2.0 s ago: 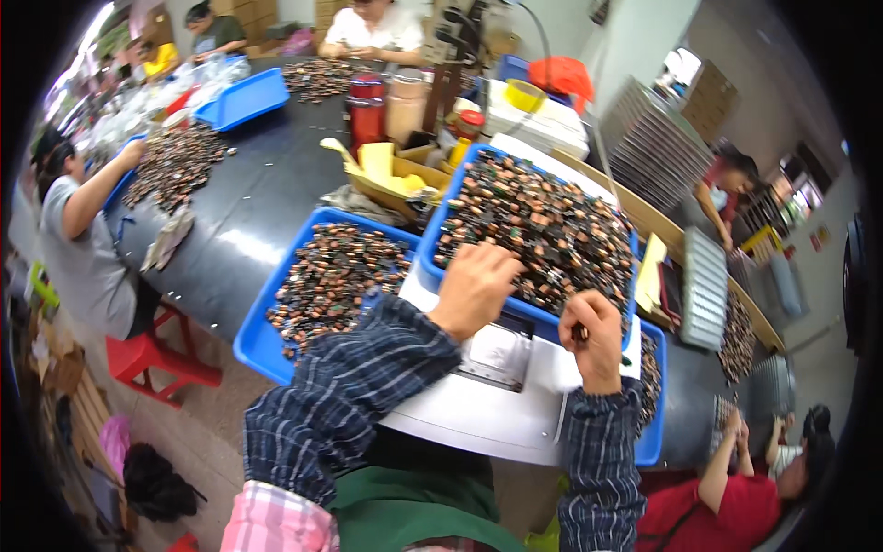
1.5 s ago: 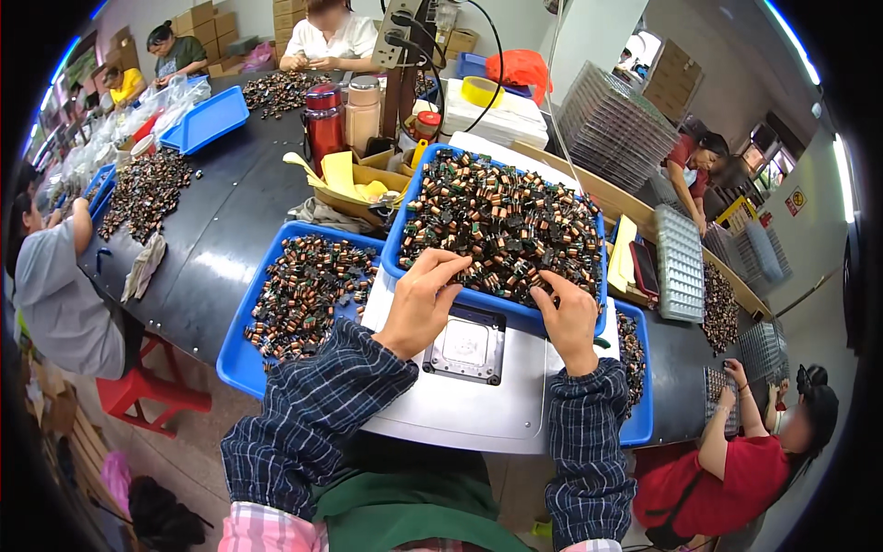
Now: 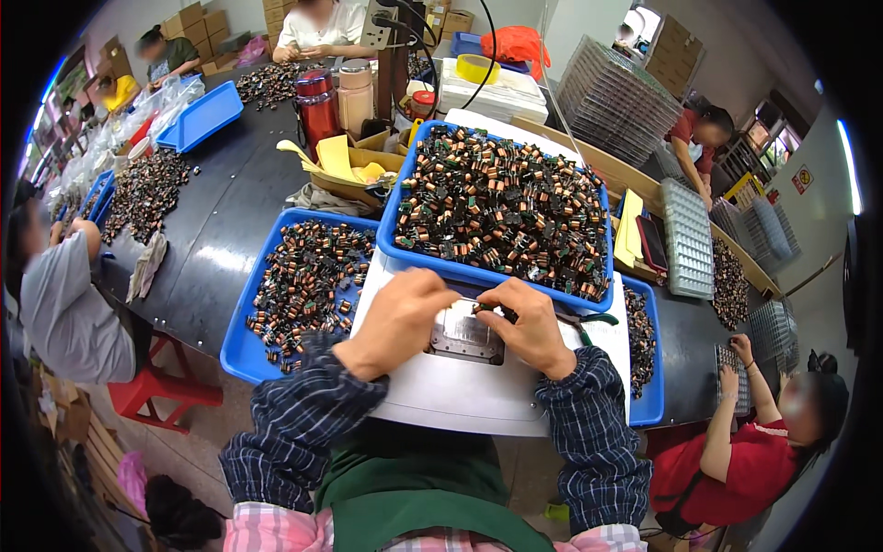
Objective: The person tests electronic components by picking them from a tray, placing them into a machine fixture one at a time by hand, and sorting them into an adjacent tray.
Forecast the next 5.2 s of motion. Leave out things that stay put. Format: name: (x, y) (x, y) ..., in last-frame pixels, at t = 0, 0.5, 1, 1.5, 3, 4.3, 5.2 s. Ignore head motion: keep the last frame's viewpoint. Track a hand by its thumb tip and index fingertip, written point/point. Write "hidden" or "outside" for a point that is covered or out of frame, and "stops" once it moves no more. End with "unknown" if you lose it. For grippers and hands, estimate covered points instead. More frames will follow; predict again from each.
small copper coil inductor: (455, 299) (337, 262) hidden hidden hidden hidden hidden
small copper coil inductor: (479, 308) (468, 320) (527, 264) hidden hidden hidden hidden
small copper coil inductor: hidden hidden hidden (523, 258) (478, 310) hidden hidden
small copper coil inductor: hidden hidden hidden hidden hidden (442, 240) (451, 304)
left hand: (429, 310)/(451, 298) (338, 276)/(339, 251) (413, 227)/(418, 207) (433, 237)/(441, 226) (423, 306)/(440, 293) (441, 249)/(446, 238) (456, 314)/(464, 292)
right hand: (483, 315)/(484, 301) (470, 326)/(469, 313) (520, 280)/(517, 265) (520, 261)/(529, 258) (486, 316)/(487, 304) (588, 245)/(590, 239) (523, 285)/(526, 267)

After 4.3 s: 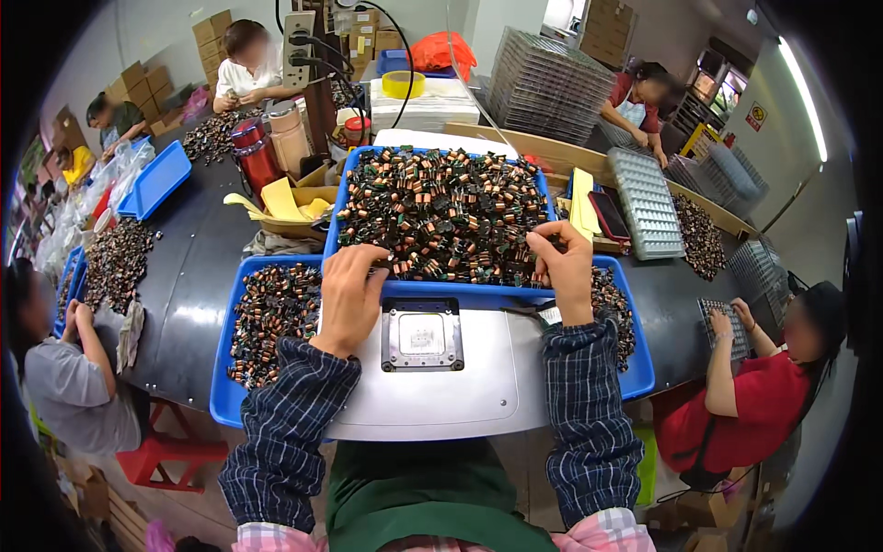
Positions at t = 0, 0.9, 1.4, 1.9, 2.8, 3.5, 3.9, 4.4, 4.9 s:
small copper coil inductor: (382, 264) (405, 322) (393, 316) (381, 311) hidden hidden hidden hidden hidden
small copper coil inductor: hidden (462, 278) (439, 310) (433, 326) (598, 250) hidden hidden hidden hidden
left hand: (383, 272)/(386, 260) (411, 330)/(414, 308) (419, 337)/(432, 327) (372, 321)/(381, 305) (349, 232)/(343, 205) (327, 217)/(328, 205) (396, 301)/(398, 279) (420, 338)/(431, 327) (423, 339)/(436, 329)
right hand: (529, 235)/(531, 229) (469, 290)/(469, 272) (452, 314)/(442, 300) (448, 326)/(435, 316) (592, 253)/(595, 242) (551, 241)/(558, 223) (529, 241)/(527, 230) (458, 299)/(449, 285) (439, 302)/(432, 287)

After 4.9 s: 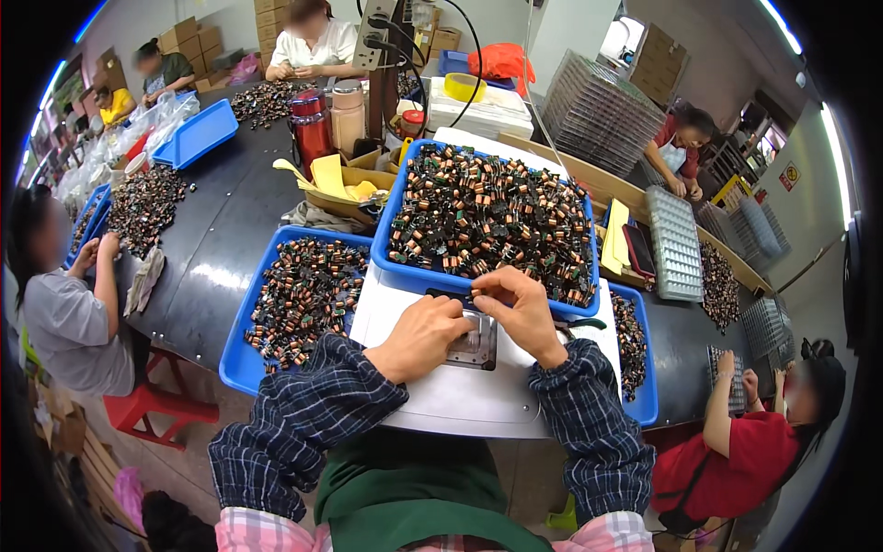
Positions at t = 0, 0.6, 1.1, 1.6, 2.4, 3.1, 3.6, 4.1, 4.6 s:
small copper coil inductor: (477, 293) (477, 306) (462, 327) (527, 280) hidden hidden hidden hidden hidden
small copper coil inductor: hidden hidden hidden hidden (440, 297) (459, 329) (462, 327) (366, 289) hidden
small copper coil inductor: hidden hidden hidden hidden (530, 277) (480, 308) (481, 308) (467, 323) (460, 328)
left hand: (455, 334)/(470, 327) (457, 334)/(469, 326) (333, 300)/(337, 278) (375, 244)/(373, 233) (438, 304)/(445, 291) (457, 333)/(463, 324) (458, 330)/(464, 323) (367, 299)/(368, 285) (364, 262)/(364, 245)
right hand: (479, 300)/(474, 285) (478, 314)/(477, 299) (466, 329)/(461, 318) (536, 267)/(528, 263) (529, 283)/(531, 264) (481, 315)/(478, 297) (482, 316)/(480, 296) (469, 326)/(463, 311) (462, 329)/(458, 318)

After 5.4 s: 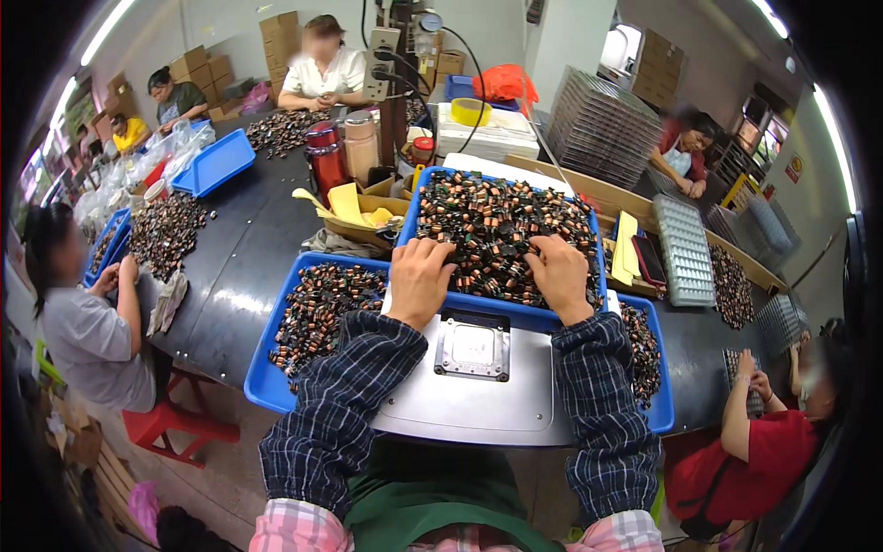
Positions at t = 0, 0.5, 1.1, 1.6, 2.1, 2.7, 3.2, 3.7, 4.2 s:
small copper coil inductor: hidden (507, 303) (471, 347) (569, 292) hidden hidden hidden hidden hidden
small copper coil inductor: hidden (437, 258) (455, 297) (465, 336) (475, 351) (352, 303) hidden hidden hidden
small copper coil inductor: hidden hidden hidden hidden (550, 273) (473, 340) (517, 302) hidden hidden
small copper coil inductor: hidden hidden hidden hidden hidden hidden (438, 248) (443, 253) (466, 338)
left hand: (449, 264)/(451, 248) (431, 260)/(443, 250) (453, 307)/(461, 288) (460, 341)/(468, 327) (464, 350)/(480, 339) (353, 314)/(356, 296) (433, 258)/(432, 244) (440, 262)/(444, 249) (463, 341)/(471, 330)
right hand: (528, 253)/(534, 243) (514, 304)/(510, 299) (471, 346)/(472, 339) (569, 264)/(556, 264) (551, 278)/(552, 264) (476, 342)/(477, 337) (524, 297)/(514, 298) (531, 271)/(534, 268) (519, 286)/(522, 268)

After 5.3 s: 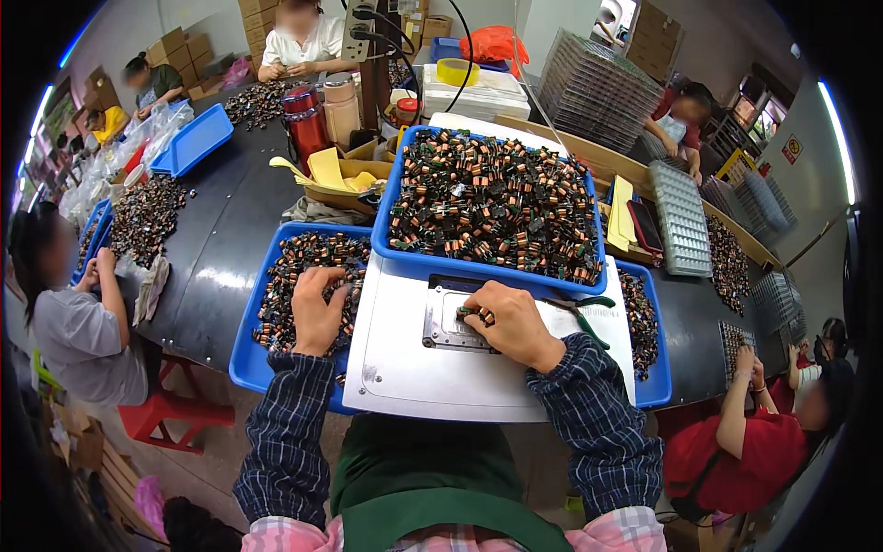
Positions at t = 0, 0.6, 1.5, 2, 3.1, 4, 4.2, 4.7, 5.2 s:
small copper coil inductor: (464, 313) (641, 284) hidden hidden hidden hidden hidden hidden hidden
small copper coil inductor: hidden hidden (433, 244) (464, 314) (360, 248) hidden hidden hidden hidden
small copper coil inductor: hidden hidden (559, 213) (500, 271) (464, 314) hidden hidden hidden hidden
small copper coil inductor: hidden hidden hidden hidden hidden (506, 220) (516, 237) (473, 306) (504, 279)
small copper coil inductor: hidden hidden hidden hidden hidden hidden (434, 246) (446, 266) (455, 294)
left hand: (340, 287)/(339, 269) (429, 229)/(435, 205) (426, 252)/(432, 234) (457, 320)/(470, 306) (358, 257)/(359, 239) (438, 237)/(441, 213) (438, 257)/(438, 232) (446, 274)/(449, 255) (453, 299)/(457, 285)
right hand: (468, 319)/(469, 306) (632, 286)/(636, 280) (562, 220)/(562, 206) (502, 276)/(501, 263) (469, 314)/(465, 305) (509, 226)/(511, 211) (517, 239)/(513, 227) (478, 314)/(471, 296) (516, 275)/(508, 264)

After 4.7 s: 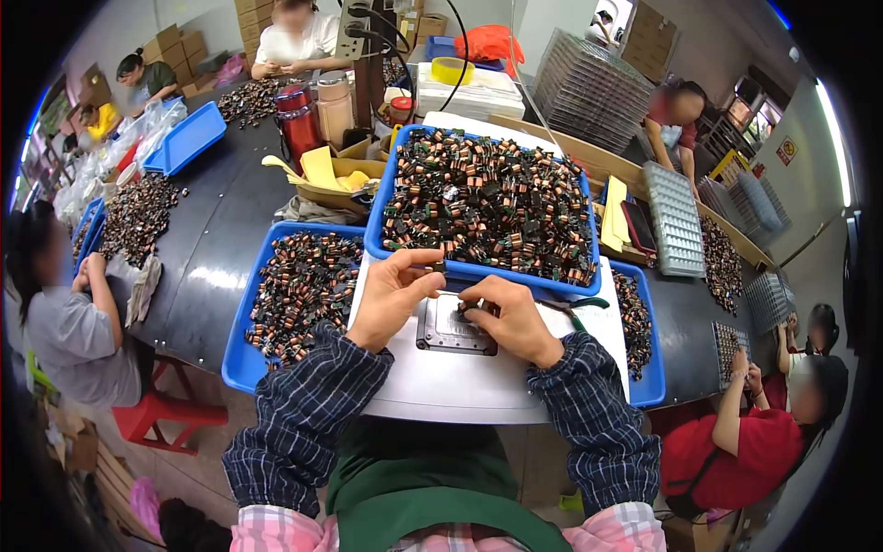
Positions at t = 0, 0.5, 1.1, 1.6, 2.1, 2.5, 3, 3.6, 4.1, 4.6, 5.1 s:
small copper coil inductor: (465, 306) (496, 279) hidden hidden hidden hidden hidden hidden hidden hidden hidden
small copper coil inductor: (437, 266) (447, 294) (463, 319) (421, 305) (380, 291) (348, 280) hidden hidden hidden hidden hidden
small copper coil inductor: hidden hidden (513, 240) (522, 269) (485, 277) (460, 308) (454, 311) (534, 259) hidden hidden hidden
small copper coil inductor: hidden hidden hidden hidden hidden hidden hidden (457, 218) (444, 263) (460, 312) (429, 290)
small copper coil inductor: hidden hidden hidden hidden hidden hidden hidden hidden hidden (496, 243) (468, 299)
left hand: (437, 274)/(441, 255) (444, 299)/(449, 285) (459, 317)/(468, 308) (458, 313)/(465, 305) (455, 317)/(465, 307) (346, 287)/(349, 272) (393, 239)/(397, 220) (452, 226)/(460, 208) (441, 270)/(446, 253) (459, 317)/(462, 308) (425, 297)/(430, 282)
right hand: (470, 314)/(463, 296) (508, 275)/(500, 263) (509, 249)/(517, 234) (520, 250)/(516, 244) (484, 285)/(478, 271) (464, 312)/(461, 302) (459, 315)/(455, 305) (546, 240)/(525, 227) (507, 224)/(503, 216) (496, 249)/(496, 235) (471, 302)/(469, 289)

